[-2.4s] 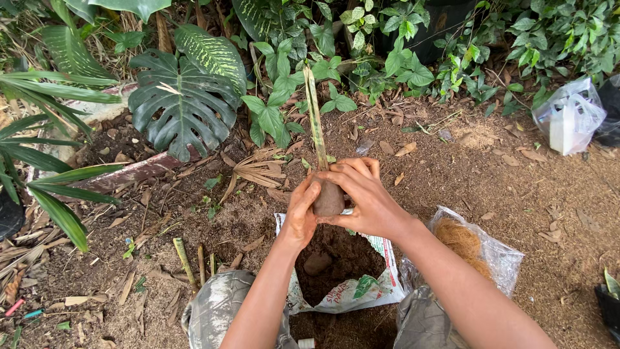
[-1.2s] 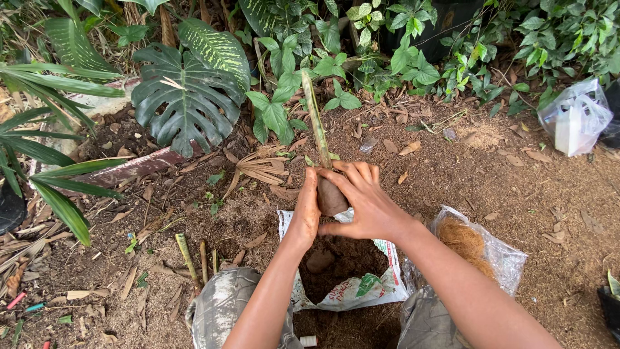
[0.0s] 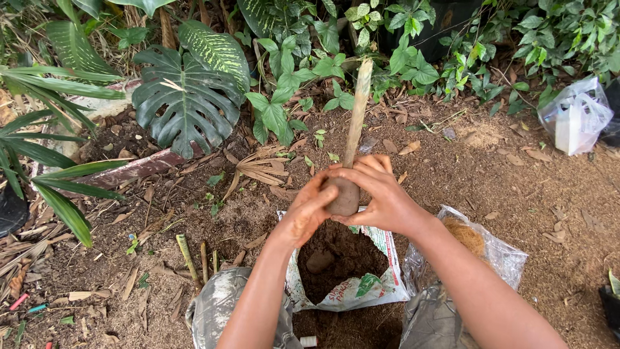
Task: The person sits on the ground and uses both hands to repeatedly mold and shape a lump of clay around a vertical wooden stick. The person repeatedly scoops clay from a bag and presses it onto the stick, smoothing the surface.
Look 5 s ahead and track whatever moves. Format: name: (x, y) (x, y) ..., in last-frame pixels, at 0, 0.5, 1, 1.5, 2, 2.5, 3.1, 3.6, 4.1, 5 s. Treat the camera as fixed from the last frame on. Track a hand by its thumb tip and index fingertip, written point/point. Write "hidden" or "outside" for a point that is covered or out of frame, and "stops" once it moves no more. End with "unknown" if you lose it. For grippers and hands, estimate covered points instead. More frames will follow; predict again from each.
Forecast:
stick-like plant cutting with a clay lump at its base: (343, 190) (342, 185) (338, 189) (338, 187) (339, 185) (337, 184) (340, 186) (339, 188) (331, 193) (337, 189)
left hand: (331, 195)/(342, 171) (332, 189)/(339, 168) (327, 191)/(340, 173) (323, 184)/(335, 170) (342, 191)/(340, 172) (340, 190)/(338, 172) (335, 184)/(336, 168) (315, 176)/(329, 160) (296, 174)/(323, 168) (347, 206)/(341, 178)
right hand: (336, 223)/(329, 173) (341, 219)/(337, 165) (337, 222)/(334, 170) (337, 222)/(335, 168) (332, 230)/(331, 169) (347, 217)/(333, 172) (333, 222)/(329, 168) (335, 221)/(332, 173) (332, 227)/(322, 179) (339, 225)/(328, 176)

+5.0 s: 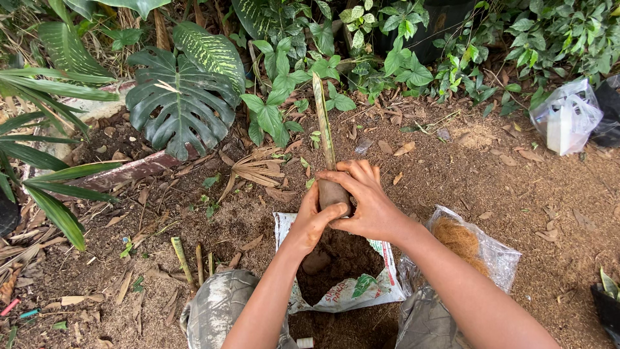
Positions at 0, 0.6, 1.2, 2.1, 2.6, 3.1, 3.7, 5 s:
stick-like plant cutting with a clay lump at its base: (331, 190) (331, 189) (329, 190) (322, 195) (323, 198) (324, 197) (324, 195) (333, 206)
left hand: (342, 207)/(335, 178) (340, 205)/(330, 172) (325, 187)/(311, 154) (289, 173)/(319, 164) (295, 173)/(319, 165) (302, 172)/(316, 163) (302, 172)/(318, 164) (305, 183)/(298, 169)
right hand: (333, 226)/(321, 177) (330, 230)/(320, 172) (323, 226)/(322, 169) (323, 233)/(317, 177) (321, 234)/(317, 183) (323, 230)/(321, 181) (323, 234)/(321, 178) (354, 181)/(322, 188)

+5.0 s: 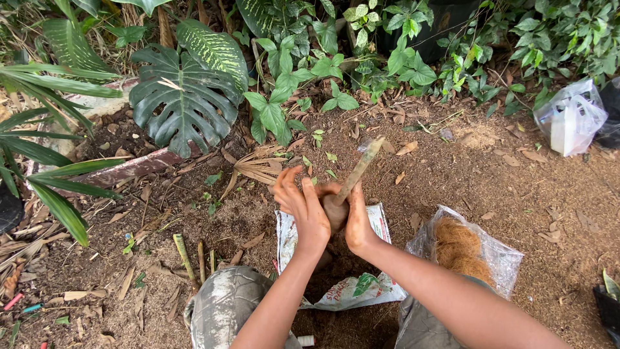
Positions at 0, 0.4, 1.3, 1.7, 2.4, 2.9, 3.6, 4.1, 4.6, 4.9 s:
stick-like plant cutting with a clay lump at its base: (335, 206) (336, 201) (332, 208) (337, 206) (321, 205) (322, 203) (337, 196) (349, 187) (361, 203) (359, 203)
left hand: (308, 182)/(300, 168) (306, 181)/(302, 167) (301, 182)/(311, 173) (317, 187)/(320, 170) (293, 168)/(325, 180) (298, 173)/(328, 180) (318, 171)/(349, 182) (332, 152)/(357, 167) (349, 179)/(364, 178) (350, 184)/(345, 176)
right hand: (357, 180)/(324, 187) (357, 171)/(333, 185) (359, 173)/(317, 177) (357, 177)/(335, 184) (321, 240)/(314, 189) (323, 234)/(312, 184) (334, 234)/(332, 180) (342, 225)/(350, 174) (383, 172)/(367, 169) (372, 181)/(349, 208)

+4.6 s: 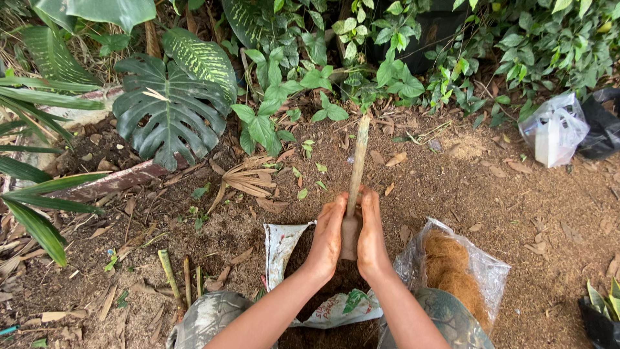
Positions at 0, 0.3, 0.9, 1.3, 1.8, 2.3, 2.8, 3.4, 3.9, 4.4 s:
stick-like plant cutting with a clay lump at its base: (350, 225) (347, 224) (344, 227) (347, 227) (352, 221) (357, 229) (353, 222) (339, 225) stops
left hand: (337, 201)/(353, 198) (338, 206)/(333, 195) (341, 201)/(349, 221) (337, 205)/(333, 195) (346, 199)/(361, 216) (344, 206)/(350, 200) (348, 203)/(360, 200) (323, 185)/(352, 193) (322, 186)/(356, 201) (325, 189)/(349, 215)
right hand: (371, 194)/(355, 189) (360, 201)/(338, 228) (358, 199)/(361, 197) (367, 203)/(341, 207) (362, 205)/(360, 194) (381, 202)/(347, 198) (369, 202)/(352, 206) (322, 265)/(335, 209) (324, 265)/(337, 208) (326, 262)/(334, 206)

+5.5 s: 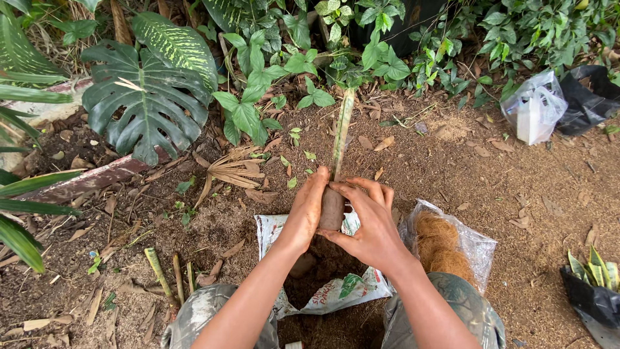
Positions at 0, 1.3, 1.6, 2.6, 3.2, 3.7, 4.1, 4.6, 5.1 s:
stick-like plant cutting with a clay lump at its base: (332, 202) (329, 202) (329, 205) (328, 205) (324, 202) (324, 204) (332, 204) (330, 203) (321, 210)
left hand: (321, 169)/(334, 174) (304, 165)/(328, 163) (316, 170)/(332, 181) (312, 173)/(330, 181) (309, 175)/(343, 181) (308, 172)/(336, 179) (318, 174)/(335, 188) (313, 174)/(341, 177) (309, 171)/(330, 191)
right hand: (323, 237)/(336, 186) (317, 240)/(330, 188) (319, 245)/(329, 184) (320, 250)/(333, 191) (323, 236)/(331, 187) (316, 240)/(325, 189) (321, 240)/(332, 187) (320, 237)/(330, 189) (316, 246)/(318, 196)

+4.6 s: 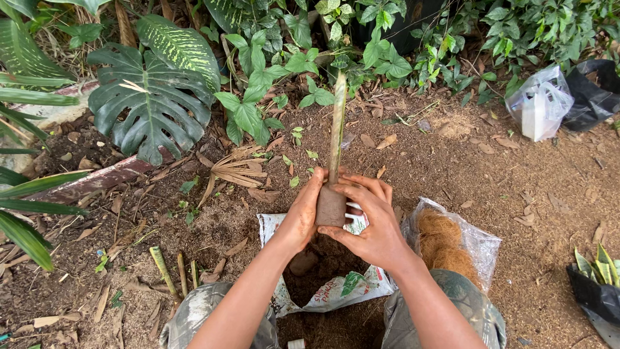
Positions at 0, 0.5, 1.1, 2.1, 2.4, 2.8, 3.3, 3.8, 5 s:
stick-like plant cutting with a clay lump at its base: (331, 201) (322, 207) (324, 205) (329, 202) (329, 201) (326, 201) (326, 194) (339, 196) (304, 190)
left hand: (315, 171)/(342, 174) (310, 168)/(331, 189) (308, 163)/(335, 176) (314, 168)/(341, 186) (320, 170)/(339, 182) (315, 169)/(339, 179) (317, 175)/(329, 177) (335, 195)/(328, 166) (287, 169)/(309, 176)
right hand: (321, 233)/(331, 186) (318, 243)/(320, 193) (314, 242)/(325, 188) (321, 239)/(332, 179) (320, 235)/(332, 184) (316, 236)/(324, 184) (365, 176)/(352, 154) (365, 180)/(333, 190) (328, 225)/(335, 223)

